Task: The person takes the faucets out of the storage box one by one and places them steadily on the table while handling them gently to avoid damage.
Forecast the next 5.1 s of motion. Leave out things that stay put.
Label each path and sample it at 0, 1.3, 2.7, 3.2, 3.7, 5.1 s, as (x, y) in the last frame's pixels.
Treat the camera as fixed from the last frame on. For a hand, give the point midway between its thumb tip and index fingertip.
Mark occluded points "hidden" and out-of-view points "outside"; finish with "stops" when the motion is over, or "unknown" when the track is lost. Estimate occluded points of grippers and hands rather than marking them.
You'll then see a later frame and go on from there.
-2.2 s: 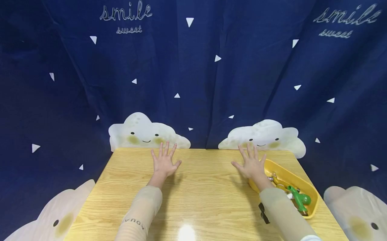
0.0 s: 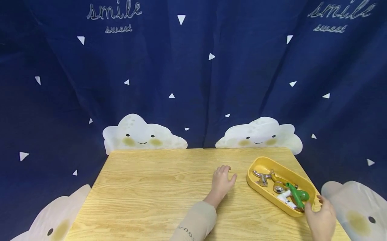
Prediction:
yellow plastic storage box: (281, 186) (281, 185) (281, 185) (279, 186) (274, 186) (256, 183)
green faucet: (298, 195) (298, 195) (296, 192) (294, 192) (290, 192) (270, 185)
white faucet: (285, 198) (285, 198) (285, 196) (283, 196) (279, 197) (261, 194)
left hand: (235, 171) (253, 184) (252, 180) (250, 180) (245, 178) (230, 181)
right hand: (315, 199) (314, 210) (312, 210) (310, 210) (307, 208) (289, 199)

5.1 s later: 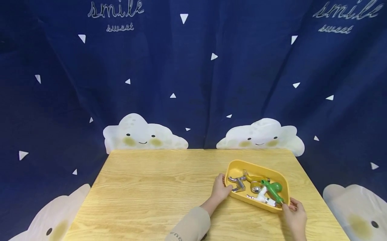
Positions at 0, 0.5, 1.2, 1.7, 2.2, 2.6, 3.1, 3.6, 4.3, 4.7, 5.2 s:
yellow plastic storage box: (257, 185) (250, 185) (236, 185) (225, 185) (216, 186) (210, 187) (200, 187) (191, 189) (176, 192) (170, 193) (164, 194)
green faucet: (272, 189) (264, 187) (250, 186) (241, 185) (231, 185) (226, 186) (216, 186) (209, 188) (194, 190) (188, 190) (183, 191)
white faucet: (262, 197) (255, 197) (242, 196) (232, 197) (224, 197) (218, 197) (208, 198) (201, 200) (186, 203) (179, 204) (174, 205)
left hand: (230, 183) (223, 185) (210, 188) (200, 190) (192, 192) (186, 193) (175, 195) (167, 195) (151, 198) (144, 200) (138, 201)
right hand: (290, 202) (282, 199) (267, 196) (256, 195) (247, 194) (241, 195) (230, 195) (222, 197) (206, 201) (199, 202) (194, 202)

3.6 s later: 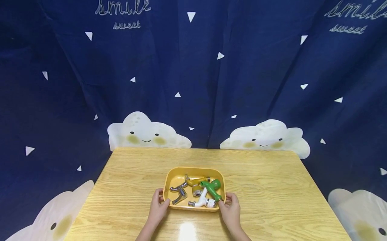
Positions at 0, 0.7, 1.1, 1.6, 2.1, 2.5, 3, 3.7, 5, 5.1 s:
yellow plastic storage box: (194, 189) (179, 191) (172, 192) (167, 193) (163, 192) (162, 190) (162, 186) stops
green faucet: (212, 188) (197, 190) (191, 190) (186, 191) (182, 189) (180, 187) (180, 184) (181, 181) stops
white faucet: (203, 200) (188, 202) (182, 204) (177, 204) (173, 202) (172, 200) (172, 197) stops
left hand: (169, 195) (153, 197) (146, 198) (141, 199) (136, 198) (136, 193) (136, 190) (138, 186) stops
right hand: (224, 198) (208, 201) (201, 202) (196, 202) (192, 200) (191, 197) (190, 193) (190, 190) (182, 174) (180, 174)

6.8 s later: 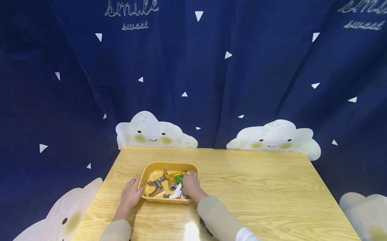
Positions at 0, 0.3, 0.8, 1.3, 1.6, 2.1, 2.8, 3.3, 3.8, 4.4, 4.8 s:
green faucet: (180, 179) (180, 181) (180, 182) (178, 181) (180, 175) (190, 164) (209, 163) (215, 171) (215, 174) stops
right hand: (187, 182) (186, 182) (185, 184) (181, 181) (181, 174) (192, 164) (210, 163) (217, 170) (218, 174) stops

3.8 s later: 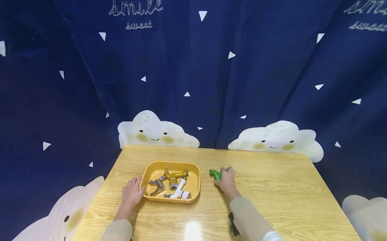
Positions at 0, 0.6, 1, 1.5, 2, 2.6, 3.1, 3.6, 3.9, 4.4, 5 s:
right hand: (219, 175) (218, 175) (217, 174) (211, 164) (190, 166) (178, 183) (179, 193) (178, 194) (180, 195) (182, 194) (183, 194)

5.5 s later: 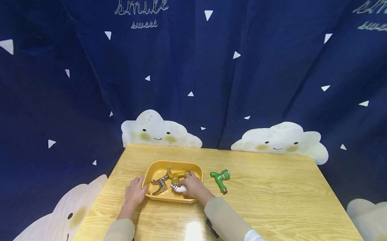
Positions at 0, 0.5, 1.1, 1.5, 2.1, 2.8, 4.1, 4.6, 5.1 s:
white faucet: (181, 189) (180, 184) (186, 174) (199, 167) (224, 167) (242, 173) (242, 178) (242, 178) (253, 179)
right hand: (183, 190) (181, 184) (188, 173) (201, 167) (225, 166) (243, 172) (244, 178) (244, 177) (231, 160)

